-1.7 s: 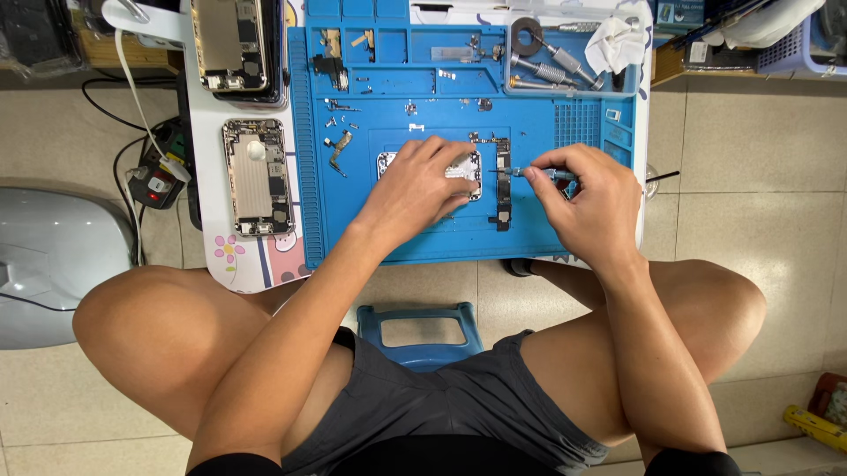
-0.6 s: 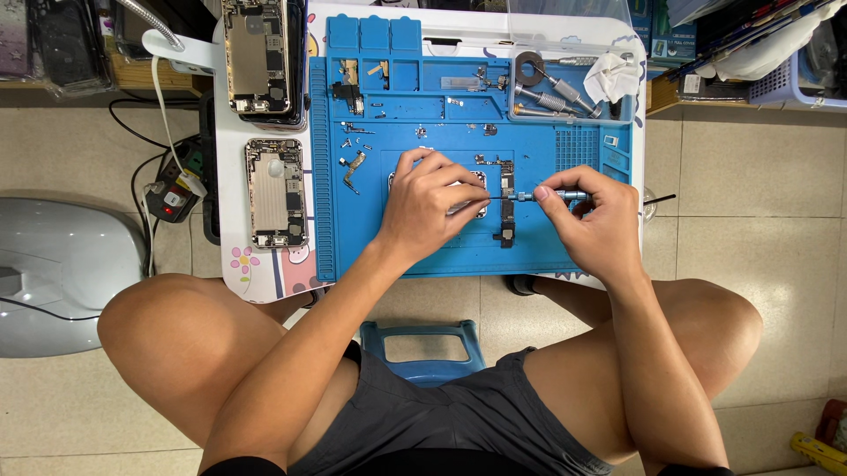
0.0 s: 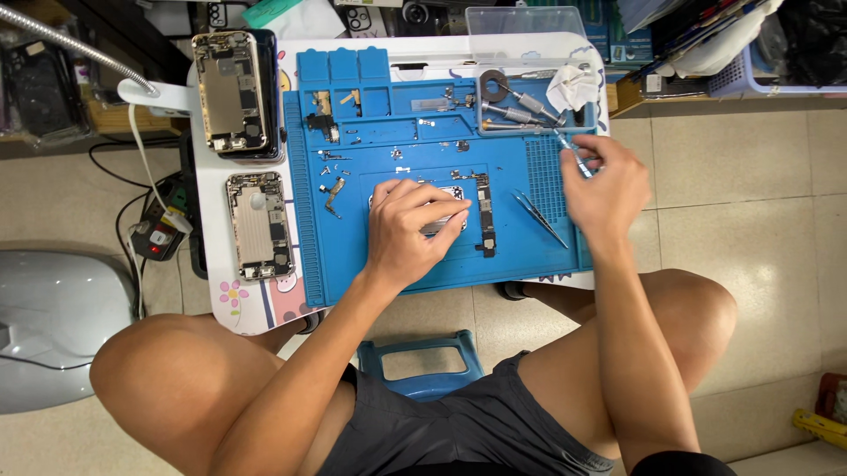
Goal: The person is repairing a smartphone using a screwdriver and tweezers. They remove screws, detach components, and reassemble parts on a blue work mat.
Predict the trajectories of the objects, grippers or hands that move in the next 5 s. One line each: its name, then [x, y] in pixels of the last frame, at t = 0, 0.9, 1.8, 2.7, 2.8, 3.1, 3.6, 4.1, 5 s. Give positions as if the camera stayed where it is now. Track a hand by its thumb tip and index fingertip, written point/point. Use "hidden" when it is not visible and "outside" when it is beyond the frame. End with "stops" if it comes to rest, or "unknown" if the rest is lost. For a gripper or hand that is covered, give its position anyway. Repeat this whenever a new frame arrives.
blue-handled precision screwdriver: [573, 152] [539, 171] [587, 175] [575, 168] stops
silver precision screwdriver: [531, 103] [531, 103] [531, 103] [570, 85] [561, 82] [573, 191] [527, 229] [525, 226] [525, 203]
left hand: [462, 210]/[469, 210] [455, 210]/[462, 208] [460, 214]/[466, 215] [458, 207]/[460, 210] [459, 205]/[462, 208] [465, 217]/[470, 216] [475, 231]/[479, 232] [473, 232]/[477, 232] [470, 222]/[475, 217]
right hand: [568, 153]/[575, 141] [545, 158]/[556, 156] [586, 162]/[594, 156] [565, 87]/[567, 84] [576, 88]/[578, 76] [626, 183]/[598, 181] [564, 226]/[558, 223] [557, 221]/[554, 219] [521, 198]/[542, 193]

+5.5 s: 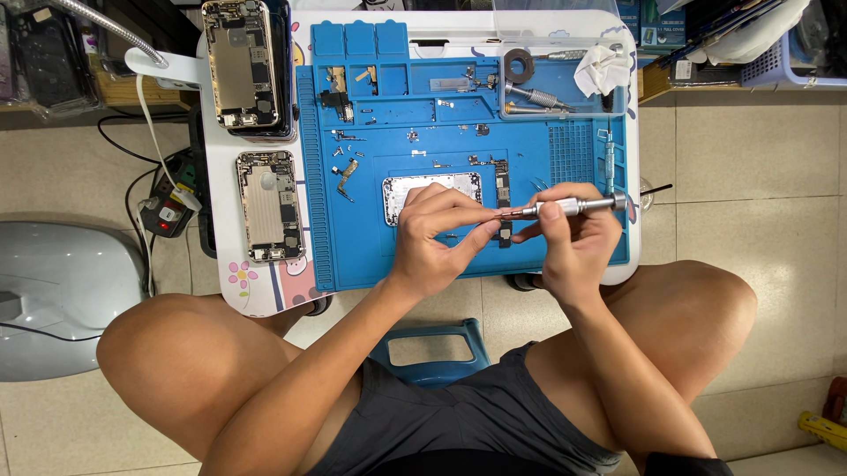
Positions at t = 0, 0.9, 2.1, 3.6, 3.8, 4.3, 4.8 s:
silver precision screwdriver: [559, 208] [554, 204] [547, 191] [642, 174] [640, 159] [576, 86] [564, 82]
left hand: [496, 221]/[502, 216] [493, 218]/[497, 215] [488, 206]/[490, 200] [566, 259]/[563, 262] [562, 258]/[556, 254] [574, 258]/[555, 277] [546, 270]/[540, 252]
right hand: [547, 202]/[543, 198] [537, 199]/[535, 199] [536, 182]/[526, 185] [629, 160]/[622, 165] [629, 141]/[618, 148] [567, 90]/[574, 78] [559, 86]/[561, 73]

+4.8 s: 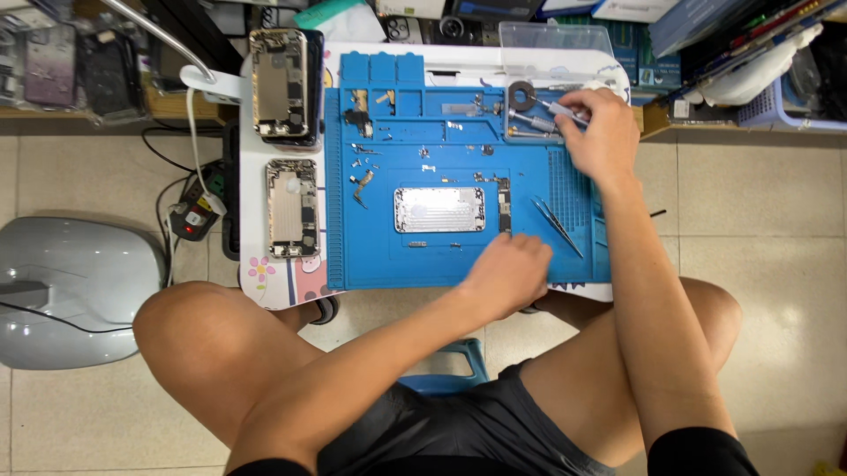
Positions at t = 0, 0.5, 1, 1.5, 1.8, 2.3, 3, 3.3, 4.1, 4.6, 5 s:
curved metal tweezers: [559, 227] [555, 223] [551, 217] [572, 222] [550, 240] [544, 242] [546, 242] [546, 240] [567, 233] [565, 229] [587, 229]
left hand: [543, 282]/[537, 265] [459, 197]/[469, 206] [447, 191]/[456, 197] [469, 208]/[480, 215] [473, 213]/[484, 219] [476, 216]/[487, 223] [483, 217]/[491, 222] [483, 217]/[492, 221] [466, 232]/[473, 196] [466, 233]/[485, 195] [490, 221]/[481, 166]
right hand: [557, 114]/[560, 104] [545, 201]/[555, 198] [556, 196]/[547, 187] [536, 217]/[538, 214] [507, 226]/[515, 226] [503, 226]/[505, 229] [503, 226]/[506, 228] [504, 226]/[508, 228] [529, 216]/[531, 215] [530, 210]/[531, 211] [550, 213]/[549, 212]

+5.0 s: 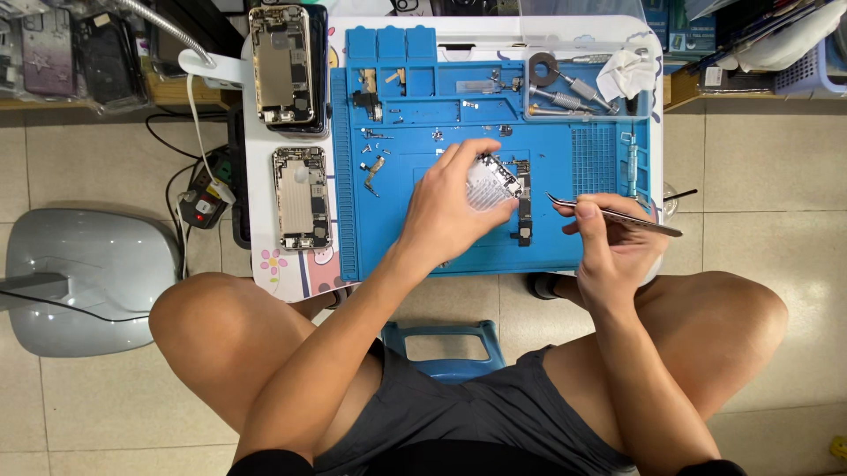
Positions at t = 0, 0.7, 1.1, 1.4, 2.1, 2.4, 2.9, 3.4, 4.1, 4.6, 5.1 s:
curved metal tweezers: [617, 217] [550, 211] [554, 225] [544, 227] [535, 224] [536, 223] [531, 225] [531, 226] [533, 225] stops
empty silver phone housing: [472, 194] [465, 255] [470, 258] [466, 256] [461, 257] [457, 256] stops
left hand: [511, 209]/[501, 150] [490, 225]/[476, 194] [480, 219]/[482, 197] [473, 225]/[475, 206] [468, 222]/[470, 207] [464, 210]/[470, 202] [465, 213]/[469, 206] stops
right hand: [577, 200]/[575, 199] [515, 200]/[514, 201] [514, 209]/[515, 210] [504, 210]/[505, 212] [496, 210]/[498, 209] [495, 211]/[498, 210] [494, 209]/[495, 209] [493, 211]/[495, 211] [495, 212]/[498, 210] [498, 212]/[501, 212] [500, 213]/[504, 214]

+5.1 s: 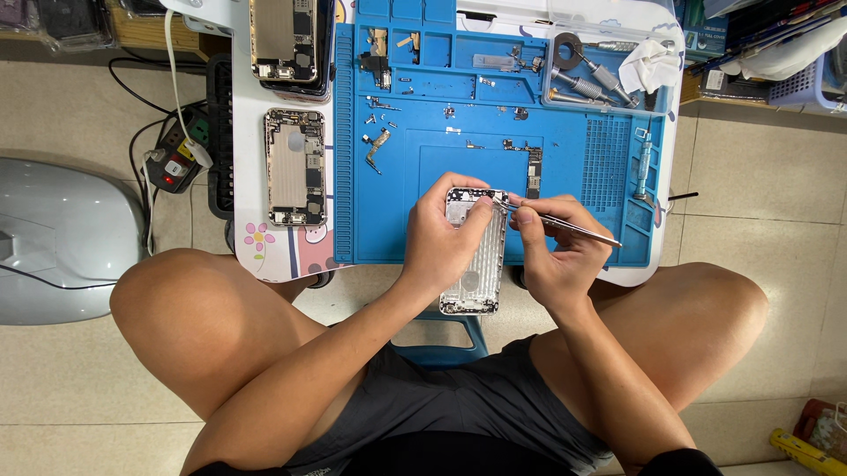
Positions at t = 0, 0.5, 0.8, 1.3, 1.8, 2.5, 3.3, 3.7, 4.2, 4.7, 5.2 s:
curved metal tweezers: [561, 223] [554, 228] [555, 227] [556, 228] [556, 229] [581, 226] [612, 228] [614, 225] [661, 204] [640, 199] [620, 195]
empty silver phone housing: [472, 251] [474, 251] [473, 251] [474, 251] [475, 252] [476, 252] [480, 257] [484, 258] [476, 230] [459, 196] [469, 185]
left hand: [483, 208]/[488, 195] [484, 212]/[490, 197] [483, 212]/[488, 197] [487, 203]/[491, 193] [485, 204]/[492, 195] [484, 205]/[492, 194] [492, 212]/[500, 202] [494, 206]/[501, 185] [493, 197]/[483, 161] [503, 176]/[511, 151] [512, 181]/[529, 161]
right hand: [522, 205]/[525, 206] [520, 210]/[521, 209] [520, 207]/[520, 209] [518, 209]/[520, 209] [520, 210]/[522, 209] [540, 205]/[540, 205] [567, 204]/[566, 204] [568, 200]/[568, 202] [621, 178]/[625, 165] [586, 206]/[587, 177] [575, 211]/[584, 175]

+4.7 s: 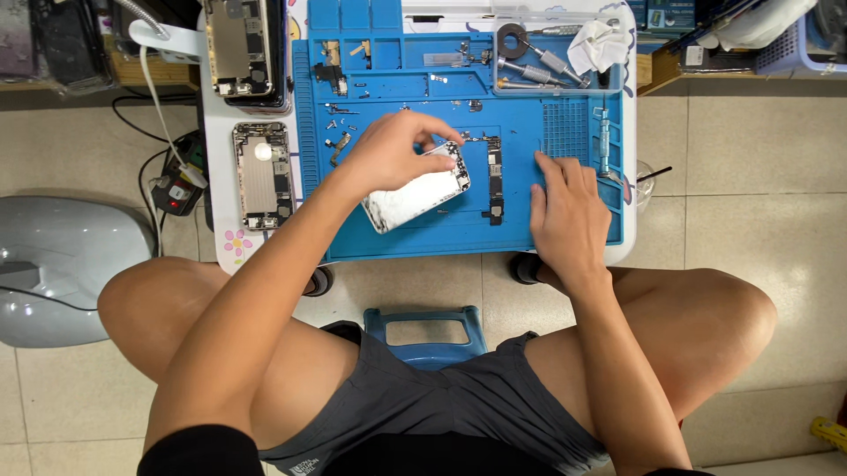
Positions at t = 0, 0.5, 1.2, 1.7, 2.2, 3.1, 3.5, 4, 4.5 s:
silver precision screwdriver: [553, 62] [553, 62] [553, 62] [553, 62] [553, 62] [554, 55] [568, 88] [512, 181] [491, 179]
curved metal tweezers: [546, 162] [526, 157] stops
left hand: [453, 165]/[460, 140] [466, 169]/[482, 148] [461, 175]/[463, 152] [461, 181]/[461, 169] [454, 202]/[458, 191] [437, 192]/[456, 186] [440, 196]/[458, 188] [448, 195]/[458, 188] [448, 194]/[460, 187]
right hand: [539, 186]/[537, 158] [534, 193]/[539, 157] [531, 201]/[535, 170] [531, 183]/[532, 161] [585, 63]/[577, 60] [567, 67]/[572, 54] [586, 90]/[587, 83] [519, 171]/[525, 174] [490, 166]/[500, 174]

